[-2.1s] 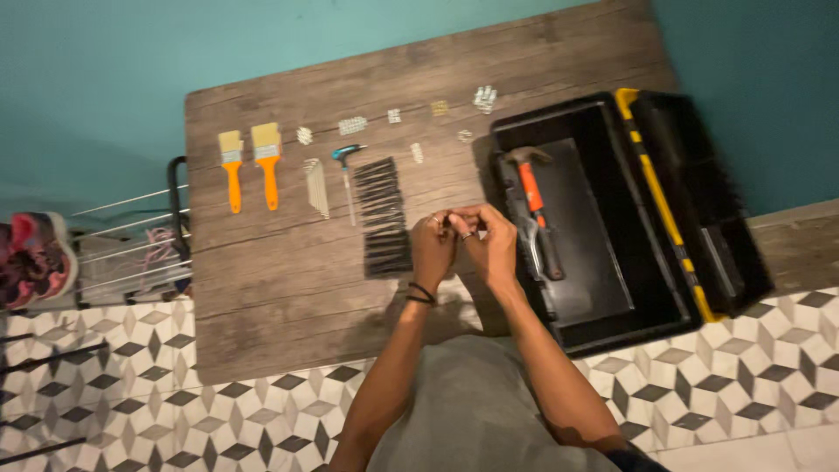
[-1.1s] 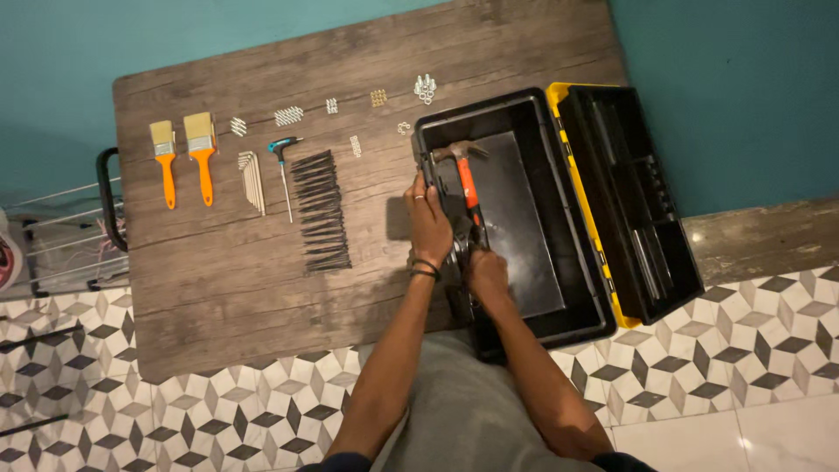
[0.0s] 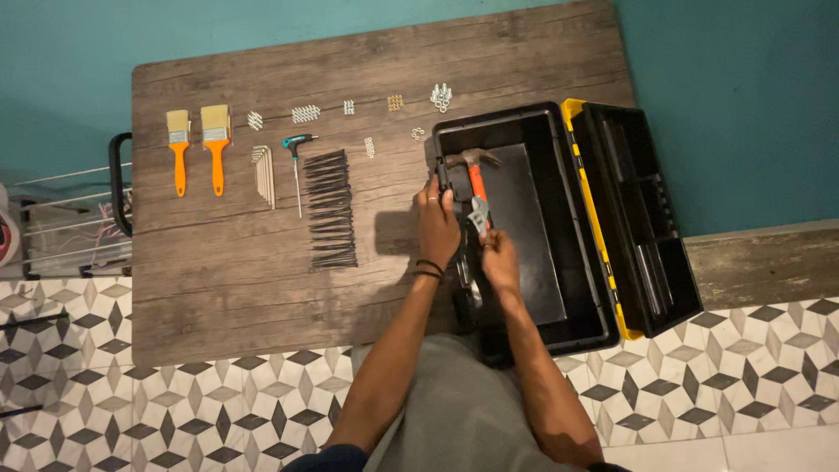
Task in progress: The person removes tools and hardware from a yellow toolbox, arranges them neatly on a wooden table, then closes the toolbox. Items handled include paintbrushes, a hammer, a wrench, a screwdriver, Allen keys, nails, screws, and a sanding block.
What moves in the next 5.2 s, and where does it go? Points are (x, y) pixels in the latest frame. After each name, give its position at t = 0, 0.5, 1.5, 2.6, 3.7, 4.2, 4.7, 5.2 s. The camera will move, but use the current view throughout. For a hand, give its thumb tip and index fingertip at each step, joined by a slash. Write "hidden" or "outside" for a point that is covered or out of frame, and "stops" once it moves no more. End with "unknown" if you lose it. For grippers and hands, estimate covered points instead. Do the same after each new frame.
silver adjustable wrench: (484, 236) (481, 219) (455, 237) (462, 231) (466, 234) (470, 236) stops
left hand: (448, 193)/(436, 175) (444, 206)/(434, 192) (418, 202)/(454, 199) (430, 213)/(447, 204) (439, 208)/(457, 200) (440, 209)/(463, 205) (453, 211)/(464, 202) (455, 213)/(463, 203)
right hand: (484, 232)/(484, 237) (491, 214)/(468, 220) (456, 231)/(457, 223) (458, 213)/(451, 231) (458, 218)/(457, 227) (459, 220)/(460, 226) (472, 220)/(476, 204) (470, 216)/(474, 201)

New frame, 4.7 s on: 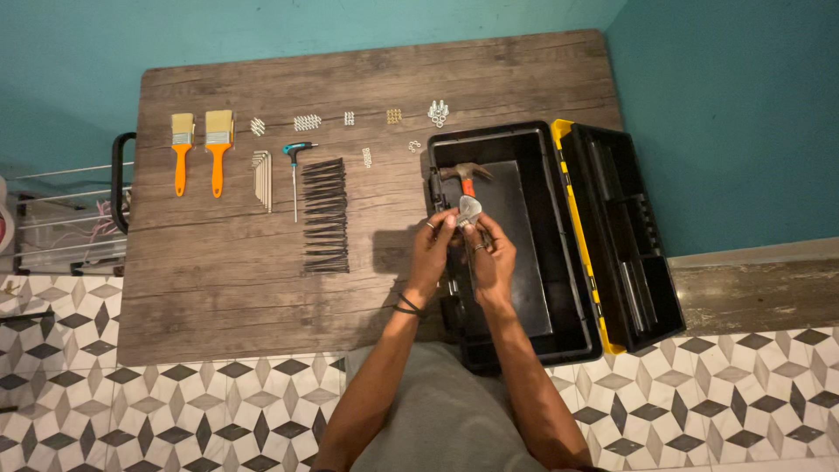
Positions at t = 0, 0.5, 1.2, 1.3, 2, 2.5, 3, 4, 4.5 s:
silver adjustable wrench: (471, 240) (469, 240) (476, 245) (478, 247) (505, 248) (509, 278) (536, 306) (574, 340) (571, 334)
left hand: (450, 218)/(460, 211) (452, 220)/(459, 211) (461, 222)/(468, 214) (463, 222)/(470, 213) (491, 227)/(500, 218) (510, 250)/(526, 248) (544, 278)/(559, 276) (593, 318)/(606, 318) (591, 310)/(604, 310)
right hand: (467, 228)/(472, 213) (466, 224)/(470, 210) (473, 227)/(479, 210) (474, 227)/(482, 212) (505, 234)/(515, 215) (519, 262)/(536, 253) (550, 292)/(568, 282) (595, 330)/(614, 328) (596, 326)/(613, 320)

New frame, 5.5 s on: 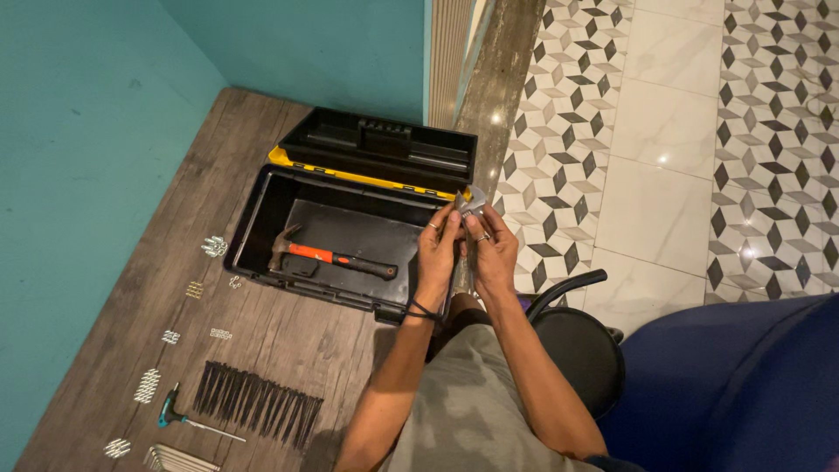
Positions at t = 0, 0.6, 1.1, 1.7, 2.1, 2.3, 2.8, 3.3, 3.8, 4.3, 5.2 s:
silver adjustable wrench: (471, 240) (455, 247) (438, 252) (429, 254) (426, 255) (427, 254) (425, 255) stops
left hand: (455, 214)/(463, 204) (440, 220)/(447, 207) (421, 226)/(429, 213) (396, 227)/(418, 217) (384, 230)/(411, 219) (385, 231)/(412, 218) (387, 232)/(409, 222) (385, 234)/(405, 223) (386, 235)/(405, 227) (396, 236)/(409, 228) (396, 238)/(412, 238)
right hand: (469, 219)/(476, 202) (452, 222)/(461, 203) (433, 228)/(440, 208) (420, 230)/(427, 211) (416, 232)/(419, 214) (416, 230)/(417, 214) (418, 234)/(425, 210) (414, 235)/(415, 214) (411, 236)/(417, 215) (415, 237)/(416, 214) (412, 235)/(410, 216)

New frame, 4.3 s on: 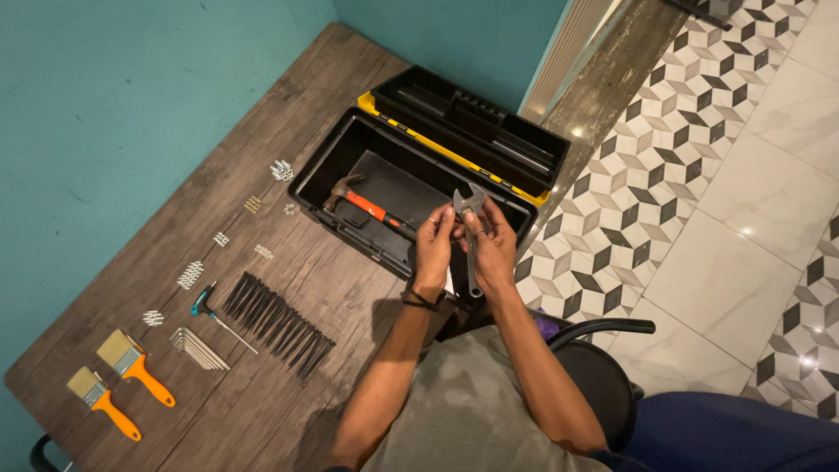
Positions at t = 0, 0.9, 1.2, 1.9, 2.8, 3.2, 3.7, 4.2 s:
silver adjustable wrench: (471, 240) (468, 240) (469, 240) (468, 240) (489, 210) (490, 195) (491, 188) (504, 181)
left hand: (449, 210)/(463, 207) (450, 212)/(464, 216) (449, 213)/(465, 218) (447, 211)/(463, 217) (464, 187)/(481, 188) (461, 177)/(476, 176) (460, 179)/(473, 179) (474, 174)/(485, 170)
right hand: (468, 215)/(475, 195) (466, 213)/(468, 195) (467, 216)/(473, 193) (465, 214)/(472, 188) (483, 181)/(478, 167) (482, 172)/(475, 157) (478, 161)/(469, 156) (489, 157)/(480, 154)

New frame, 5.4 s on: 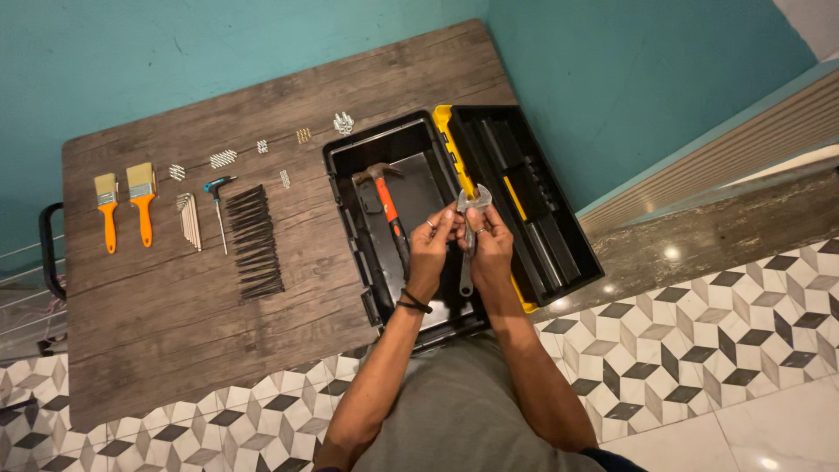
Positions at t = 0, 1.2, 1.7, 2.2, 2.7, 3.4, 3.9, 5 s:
silver adjustable wrench: (469, 239) (448, 241) (372, 234) (274, 266) (245, 268) (242, 208) (201, 156) (189, 136)
left hand: (449, 213)/(462, 204) (429, 219)/(440, 211) (347, 219)/(361, 210) (252, 236)/(254, 228) (238, 245)/(241, 240) (241, 206)/(242, 192) (199, 178)/(190, 151) (183, 164)/(170, 145)
right hand: (472, 210)/(468, 198) (450, 212)/(442, 205) (370, 213)/(368, 197) (268, 250)/(275, 230) (252, 285)/(257, 276) (250, 230)/(259, 222) (221, 167)/(218, 155) (211, 135)/(205, 125)

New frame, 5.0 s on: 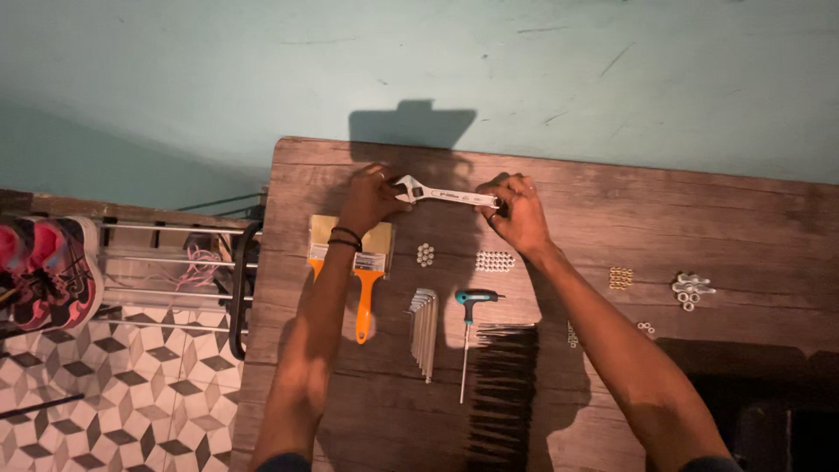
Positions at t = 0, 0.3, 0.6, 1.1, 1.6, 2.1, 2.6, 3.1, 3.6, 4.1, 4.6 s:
silver adjustable wrench: (447, 195) (443, 195) (443, 195) (438, 190) (463, 170) stops
claw hammer with orange and black handle: outside outside outside outside outside outside outside (729, 448) (712, 434) outside outside
left hand: (407, 206)/(398, 169) (407, 212)/(397, 173) (407, 212)/(396, 175) (396, 202)/(383, 168) (456, 337)/(450, 329) (561, 468)/(556, 452) outside outside outside outside outside
right hand: (480, 209)/(480, 192) (478, 209)/(478, 190) (478, 209)/(477, 190) (481, 214)/(484, 178) (521, 334)/(521, 321) outside outside outside (688, 466)/(697, 449) outside outside

